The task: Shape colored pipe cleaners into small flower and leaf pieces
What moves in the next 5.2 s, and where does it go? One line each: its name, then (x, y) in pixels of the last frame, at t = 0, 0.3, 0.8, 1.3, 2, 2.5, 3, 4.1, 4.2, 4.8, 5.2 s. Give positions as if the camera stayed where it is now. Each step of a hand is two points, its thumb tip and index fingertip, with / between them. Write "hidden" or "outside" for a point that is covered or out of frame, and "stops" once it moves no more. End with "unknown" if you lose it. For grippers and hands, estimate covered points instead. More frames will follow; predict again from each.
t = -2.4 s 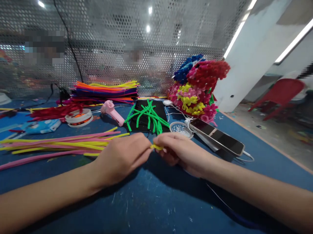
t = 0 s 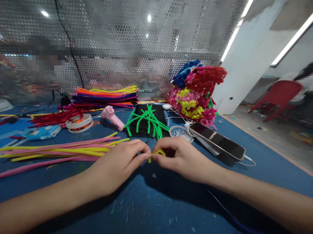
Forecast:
yellow pipe cleaner: (154, 155) (108, 188) (153, 187) (160, 189) (158, 198) (145, 213) (144, 212) (154, 209) (143, 177) (150, 170) (151, 166)
left hand: (150, 155)/(149, 161) (154, 165)/(143, 175) (153, 148)/(152, 150) (149, 147)/(153, 153) (148, 149)/(146, 145) (147, 153)/(135, 147) (148, 152)/(137, 144) (140, 144)/(126, 140) (140, 143)/(125, 140) (142, 150)/(128, 144) (142, 150)/(129, 144)
right hand: (155, 157)/(156, 163) (157, 175)/(158, 174) (151, 149)/(154, 153) (154, 150)/(153, 154) (152, 151)/(151, 148) (152, 159)/(147, 164) (151, 153)/(148, 153) (148, 211)/(140, 203) (147, 198)/(139, 198) (153, 181)/(155, 205) (154, 175)/(156, 201)

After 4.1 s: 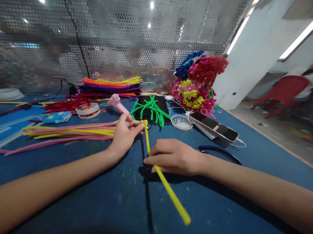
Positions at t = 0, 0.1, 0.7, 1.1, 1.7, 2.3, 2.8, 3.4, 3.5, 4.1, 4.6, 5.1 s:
yellow pipe cleaner: (158, 170) (149, 148) (154, 144) (155, 141) (157, 142) (160, 148) (160, 147) (142, 134) (142, 135) (160, 120) (164, 121) (162, 124)
left hand: (146, 124)/(133, 121) (146, 124)/(133, 121) (148, 128)/(136, 123) (148, 129)/(137, 123) (153, 133)/(143, 128) (151, 134)/(157, 131) (145, 125)/(146, 127) (128, 97)/(127, 100) (129, 101)/(129, 104) (155, 132)/(157, 131) (158, 138)/(154, 133) (152, 140)/(148, 134)
right hand: (154, 170)/(147, 167) (153, 159)/(146, 162) (157, 152)/(158, 168) (158, 148)/(159, 165) (158, 131)/(161, 141) (157, 133)/(157, 135) (156, 141)/(157, 138) (156, 162)/(156, 159) (157, 163)/(156, 160) (160, 139)/(161, 135) (158, 138)/(160, 136) (155, 141)/(155, 140)

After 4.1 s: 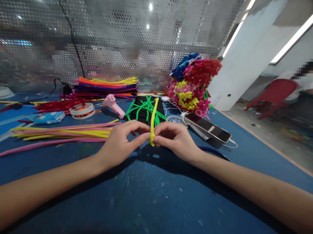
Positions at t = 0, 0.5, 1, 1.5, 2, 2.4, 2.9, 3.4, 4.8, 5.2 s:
yellow pipe cleaner: (153, 122) (158, 123) (156, 125) (165, 106) (165, 108) (189, 159) (154, 116) (157, 108) (131, 115) (126, 121)
left hand: (149, 133)/(151, 132) (152, 139)/(148, 134) (146, 142)/(142, 135) (149, 143)/(146, 136) (147, 136)/(149, 138) (153, 138)/(155, 143) (150, 135)/(151, 142) (148, 135)/(148, 137) (149, 135)/(149, 136) (145, 140)/(147, 138)
right hand: (153, 140)/(155, 136) (152, 139)/(154, 137) (149, 142)/(149, 141) (151, 140)/(153, 140) (151, 138)/(154, 139) (151, 147)/(150, 146) (148, 144)/(145, 144) (148, 145)/(146, 144) (147, 141)/(155, 134) (149, 139)/(151, 139)

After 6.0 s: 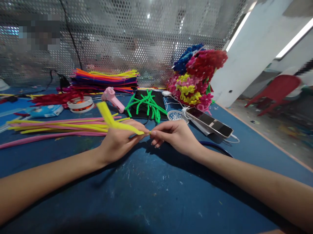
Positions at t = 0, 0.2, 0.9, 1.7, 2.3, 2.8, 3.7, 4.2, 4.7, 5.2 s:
yellow pipe cleaner: (122, 126) (123, 108) (129, 114) (137, 131) (155, 129) (119, 163) (162, 158) (128, 166) (136, 163) (151, 141)
blue-handled scissors: (209, 146) (209, 146) (209, 146) (209, 146) (209, 146) (209, 146) (209, 146) (209, 146) (198, 155) (232, 162)
left hand: (145, 135)/(151, 135) (148, 131)/(149, 130) (150, 131)/(150, 131) (141, 144)/(154, 143) (145, 132)/(150, 133) (156, 140)/(150, 147) (150, 159)/(157, 157) (161, 147)/(155, 153) (157, 144)/(153, 144) (153, 143)/(151, 144)
right hand: (151, 134)/(149, 135) (152, 131)/(152, 134) (149, 130)/(154, 143) (154, 135)/(168, 140) (154, 132)/(156, 138) (164, 154)/(157, 145) (164, 159)/(171, 164) (187, 152)/(184, 146) (217, 177)/(212, 162) (235, 146)/(236, 201)

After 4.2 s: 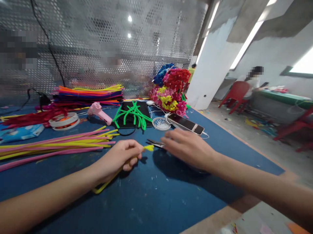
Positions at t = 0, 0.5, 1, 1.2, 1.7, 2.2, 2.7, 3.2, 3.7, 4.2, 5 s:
yellow pipe cleaner: (117, 173) (124, 170) (137, 147) (136, 145) (139, 150) (138, 147) (105, 197) (135, 161) (134, 161) (105, 195) (136, 136)
blue-handled scissors: (160, 146) (179, 154) (195, 152) (183, 184) (165, 169) (163, 164) (166, 160) (168, 157) stops
left hand: (145, 151)/(140, 158) (142, 149)/(139, 150) (138, 149)/(137, 150) (137, 146)/(135, 149) (140, 151)/(139, 153) (139, 147)/(137, 150) (137, 144)/(135, 146) (145, 159)/(148, 157) (147, 157)/(146, 159) (147, 153)/(145, 156) unknown
right hand: (166, 152)/(164, 148) (193, 169)/(189, 158) (193, 141)/(197, 180) (186, 162)/(190, 226) (155, 151)/(160, 197) (150, 146)/(164, 182) unknown

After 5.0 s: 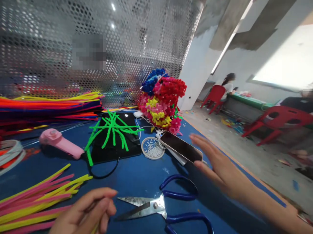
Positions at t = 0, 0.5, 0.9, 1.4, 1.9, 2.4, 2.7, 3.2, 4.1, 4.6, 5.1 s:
yellow pipe cleaner: (110, 228) (135, 164) (112, 140) (114, 144) (114, 146) (110, 142) (107, 146) (122, 155) (116, 158) (108, 146) (110, 147)
right hand: (195, 158)/(191, 134) (108, 143)/(104, 142) (116, 144)/(111, 147) (119, 144)/(123, 152) (119, 144)/(119, 148) (120, 140)/(117, 140) (123, 145)/(118, 146) (126, 145)/(121, 145) (113, 153)/(118, 151) (109, 149)/(113, 152) (110, 149)/(109, 152)

